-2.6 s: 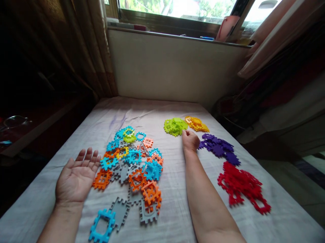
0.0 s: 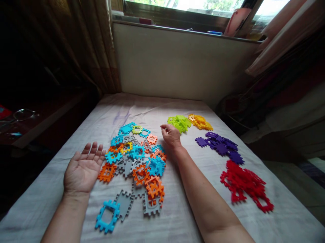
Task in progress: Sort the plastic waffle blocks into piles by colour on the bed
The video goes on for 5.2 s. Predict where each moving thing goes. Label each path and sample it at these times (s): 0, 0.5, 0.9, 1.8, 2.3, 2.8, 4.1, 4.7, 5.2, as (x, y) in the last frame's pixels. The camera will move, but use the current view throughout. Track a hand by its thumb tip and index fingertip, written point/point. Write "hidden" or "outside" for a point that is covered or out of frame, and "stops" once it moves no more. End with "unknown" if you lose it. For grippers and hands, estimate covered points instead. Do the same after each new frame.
lime green frame block: (137, 130) (137, 130) (169, 121) hidden hidden hidden hidden hidden hidden
orange frame block: (154, 186) (154, 186) (154, 186) (154, 186) (148, 173) (147, 174) (181, 155) (183, 159) (183, 159)
orange window block: (157, 192) (157, 192) (157, 192) (157, 192) (148, 185) (154, 185) (154, 185) (156, 185) (185, 156)
orange window block: (107, 172) (107, 172) (107, 172) (107, 172) (107, 172) (114, 168) (105, 170) stops
blue frame block: (108, 216) (108, 216) (108, 216) (108, 216) (108, 216) (115, 203) (112, 213) stops
grey frame block: (152, 203) (152, 203) (152, 203) (152, 203) (139, 183) (141, 179) stops
solid blue waffle block: (155, 166) (155, 166) (155, 166) (155, 166) (152, 157) stops
left hand: (80, 151)/(87, 147) (80, 150)/(88, 147) (80, 150)/(88, 146) (80, 151)/(87, 147) (97, 154)/(101, 149) (129, 189)/(122, 166) (111, 165)/(111, 158) stops
right hand: (163, 129)/(159, 127) (138, 133)/(138, 128) (167, 124)/(169, 120) (152, 195)/(152, 162) (141, 175)/(145, 157) (160, 170)/(157, 168) (176, 162)/(173, 162) (160, 194)/(160, 180) (184, 162)/(190, 158)

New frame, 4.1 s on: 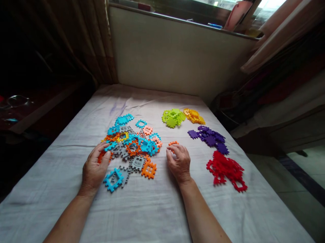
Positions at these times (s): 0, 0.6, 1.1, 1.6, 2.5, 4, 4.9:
orange window block: (149, 169) (149, 170) (177, 146) (176, 145) (181, 146) (181, 146) hidden
solid orange waffle block: hidden hidden (148, 160) (148, 160) (148, 160) (140, 165) (181, 145)
solid blue waffle block: (148, 146) (148, 146) (148, 146) (148, 146) (144, 151) (144, 163) (144, 163)
right hand: (169, 150)/(166, 150) (152, 177)/(153, 166) (176, 151)/(182, 147) (175, 148)/(175, 140) (152, 157)/(147, 150) (148, 168)/(149, 171) (192, 145)/(190, 150)

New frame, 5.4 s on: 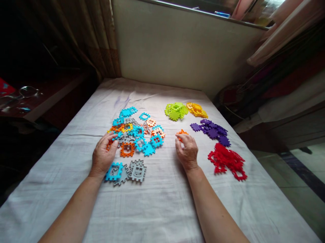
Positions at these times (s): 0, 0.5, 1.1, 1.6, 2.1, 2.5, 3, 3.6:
orange frame block: (127, 149) (127, 150) (129, 150) (142, 151) (190, 134) stops
orange window block: (111, 145) (111, 145) (111, 145) (111, 145) (111, 145) (111, 145) (109, 145) (131, 145)
left hand: (116, 141)/(117, 137) (123, 145)/(122, 139) (125, 147)/(125, 144) (132, 152)/(132, 143) (122, 145)/(123, 136) (118, 143)/(119, 136) (114, 145)/(107, 139) (131, 153)/(126, 138)
right hand: (177, 140)/(175, 136) (153, 151)/(151, 152) (145, 156)/(144, 149) (148, 150)/(146, 152) (197, 134)/(194, 134) (188, 135)/(186, 133) (157, 149)/(154, 148) (156, 148)/(153, 148)

